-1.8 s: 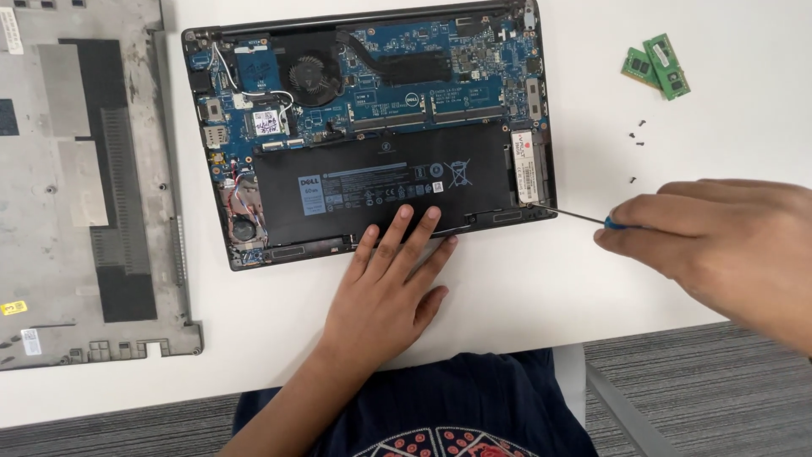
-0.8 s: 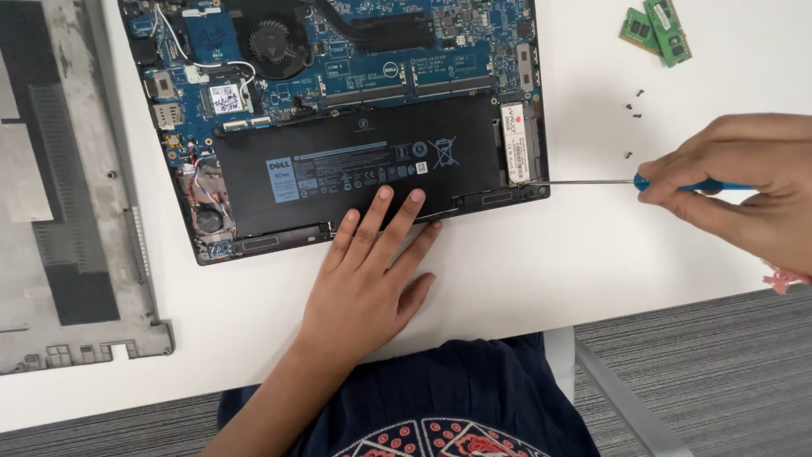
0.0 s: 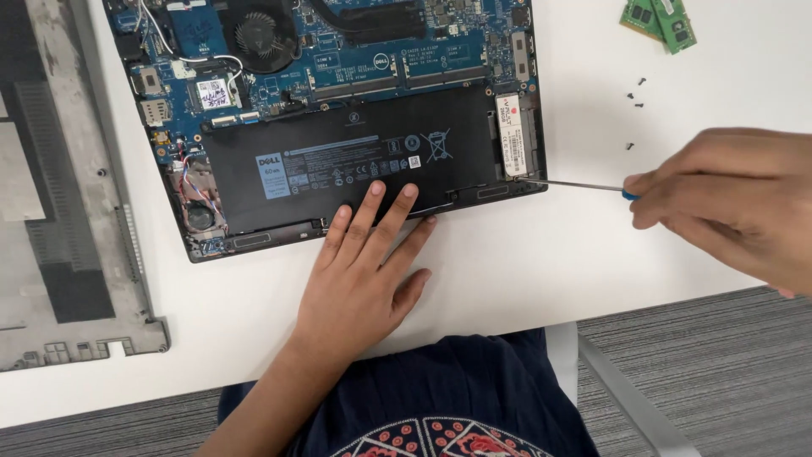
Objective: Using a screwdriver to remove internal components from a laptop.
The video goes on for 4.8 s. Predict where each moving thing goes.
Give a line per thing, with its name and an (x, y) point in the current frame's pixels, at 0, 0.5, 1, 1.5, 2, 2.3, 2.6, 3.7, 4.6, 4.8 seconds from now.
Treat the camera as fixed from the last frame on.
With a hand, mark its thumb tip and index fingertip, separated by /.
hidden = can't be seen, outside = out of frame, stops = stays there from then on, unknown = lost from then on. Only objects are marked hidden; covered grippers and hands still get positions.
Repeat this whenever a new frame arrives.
blue-handled screwdriver: (627, 192) (609, 181) (588, 168) (589, 176) (617, 153) (623, 154) (583, 164) (617, 153) (564, 172) (582, 167)
left hand: (429, 276)/(430, 225) (566, 201)/(577, 186) (591, 183)/(589, 165) (609, 209)/(596, 181) (472, 184)/(482, 134) (335, 242)/(295, 196) (320, 239)/(243, 188) (321, 237)/(269, 196) (315, 237)/(273, 199) (315, 236)/(272, 197)
right hand: (652, 211)/(645, 213) (602, 230)/(572, 217) (625, 168)/(674, 145) (637, 203)/(619, 160) (683, 147)/(654, 128) (654, 172)/(636, 138) (646, 170)/(599, 144) (639, 170)/(652, 145) (646, 159)/(639, 149) (613, 178)/(670, 162)

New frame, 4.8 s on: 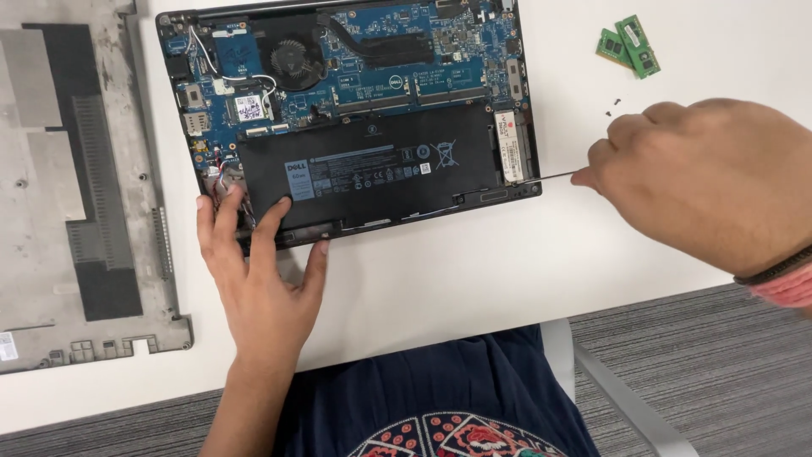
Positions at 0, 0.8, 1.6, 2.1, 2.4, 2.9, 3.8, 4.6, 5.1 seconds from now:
blue-handled screwdriver: (566, 175) (539, 172) (541, 181) (543, 187) hidden hidden hidden (562, 164) (531, 172)
left hand: (322, 243)/(285, 206) (318, 244)/(278, 208) (497, 196)/(502, 158) (519, 188)/(526, 185) (516, 187)/(517, 189) (490, 189)/(495, 184) (500, 194)/(491, 191) (414, 212)/(408, 178) (414, 215)/(406, 189)
right hand: (594, 184)/(642, 168) (614, 170)/(604, 158) (550, 181)/(554, 171) (562, 179)/(588, 157) (516, 182)/(542, 177) (484, 172)/(492, 156) unknown

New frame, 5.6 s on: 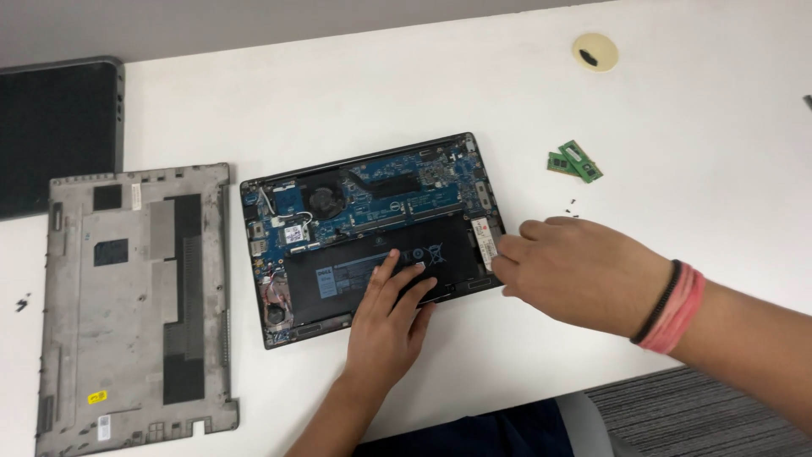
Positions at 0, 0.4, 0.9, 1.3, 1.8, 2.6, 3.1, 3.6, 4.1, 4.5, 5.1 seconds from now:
blue-handled screwdriver: hidden hidden hidden (592, 256) (558, 283) (531, 261) (542, 262) (550, 252) (533, 264) (560, 267) (505, 278)
left hand: (435, 305)/(433, 282) (505, 274)/(509, 272) (512, 270)/(508, 268) (499, 268)/(501, 265) (511, 281)/(522, 259) (532, 277)/(522, 266) (419, 301)/(418, 282) (411, 296)/(416, 285) stops
right hand: (537, 276)/(515, 263) (511, 282)/(500, 272) (526, 250)/(575, 276) (584, 249)/(556, 242) (624, 296)/(592, 319) (555, 240)/(547, 243) (576, 258)/(553, 246) (613, 252)/(554, 241) (586, 283)/(546, 252) (611, 280)/(582, 261) (511, 282)/(513, 263)

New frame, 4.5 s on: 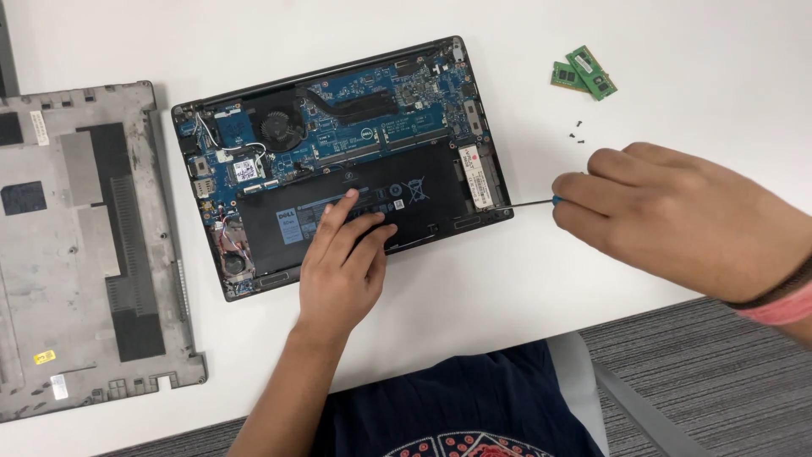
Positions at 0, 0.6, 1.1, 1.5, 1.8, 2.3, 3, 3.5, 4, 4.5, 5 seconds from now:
blue-handled screwdriver: (553, 201) (491, 213) (483, 214) (564, 191) (631, 169) (499, 187) (491, 150) (539, 243) (465, 277) (461, 293) (431, 288)
M.2 SSD with white label: (476, 176) (476, 176) (476, 176) (476, 176) (476, 176) (477, 174) (478, 180) (487, 269) (423, 306) (416, 319) (432, 367)
left hand: (381, 240)/(392, 229) (380, 238)/(392, 230) (379, 239)/(391, 231) (379, 239)/(391, 232) (378, 240)/(390, 232) (379, 239)/(390, 233) (378, 242)/(389, 236) (435, 287)/(433, 261) (427, 319)/(427, 308) (414, 323)/(412, 306) (433, 373)/(438, 346)
right hand: (611, 213)/(579, 192) (497, 217)/(500, 195) (498, 216)/(500, 205) (573, 202)/(575, 192) (596, 190)/(594, 184) (491, 200)/(500, 186) (484, 177)/(498, 195) (497, 271)/(500, 275) (476, 287)/(476, 273) (469, 306)/(466, 284) (484, 331)/(489, 335)

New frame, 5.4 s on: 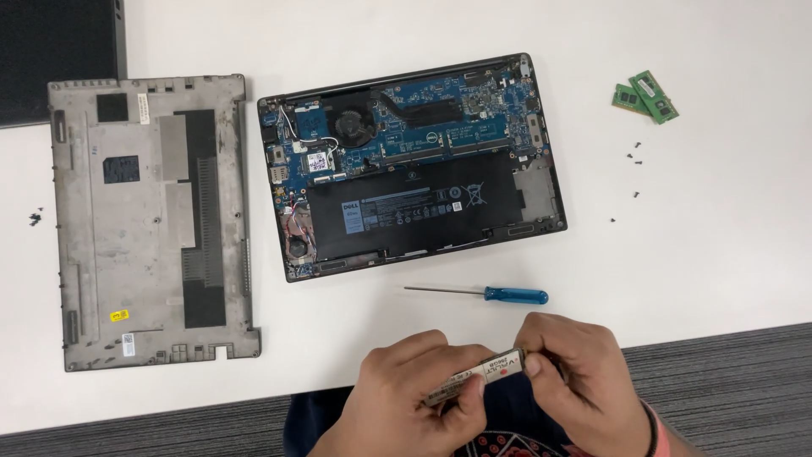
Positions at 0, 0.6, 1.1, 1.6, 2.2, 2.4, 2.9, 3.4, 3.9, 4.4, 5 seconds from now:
M.2 SSD with white label: (475, 377) (472, 361) (474, 355) (475, 353) (499, 351) (493, 346) (496, 341) (498, 338) (496, 335) (484, 319) (482, 337)
left hand: (479, 383)/(486, 356) (476, 368)/(480, 345) (483, 364)/(488, 342) (474, 353)/(486, 344) (491, 346)/(499, 400) (488, 348)/(489, 404) (491, 340)/(489, 403) (492, 340)/(491, 399) (490, 337)/(491, 390) (476, 321)/(483, 349) (489, 349)/(477, 340)
right hand: (529, 353)/(530, 368) (523, 338)/(527, 367) (528, 333)/(528, 364) (525, 353)/(507, 320) (523, 327)/(515, 340) (520, 319)/(510, 340) (508, 307)/(521, 340) (500, 299)/(523, 334) (503, 295)/(521, 330) (520, 297)/(483, 303) (509, 321)/(496, 322)

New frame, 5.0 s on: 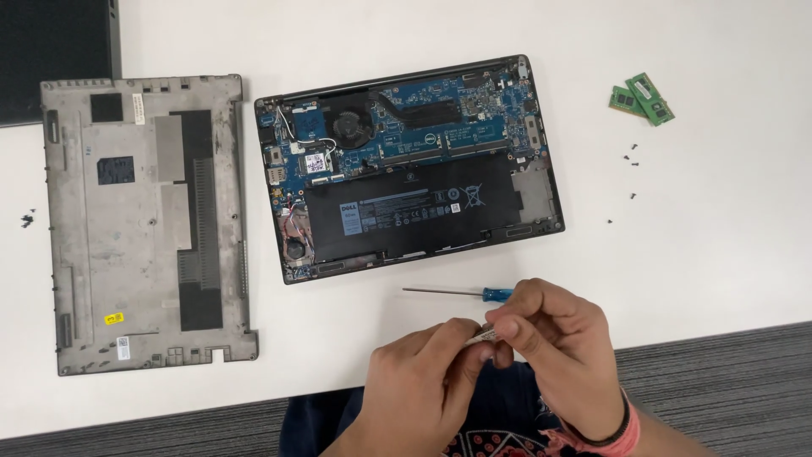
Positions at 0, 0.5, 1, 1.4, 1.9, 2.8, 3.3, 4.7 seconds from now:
M.2 SSD with white label: (480, 335) (461, 289) (489, 248) (484, 233) (492, 185) (458, 214) (446, 266) (456, 260)
left hand: (487, 346)/(474, 337) (466, 295)/(458, 298) (479, 263)/(487, 263) (471, 249)/(481, 249) (480, 212)/(489, 194) (437, 226)/(450, 217) (430, 279)/(443, 272) (427, 279)/(431, 260)
right hand: (506, 318)/(493, 320) (499, 300)/(477, 266) (524, 218)/(513, 241) (533, 213)/(499, 215) (537, 152)/(512, 175) (498, 193)/(466, 181) (475, 248)/(450, 243) (501, 244)/(472, 230)

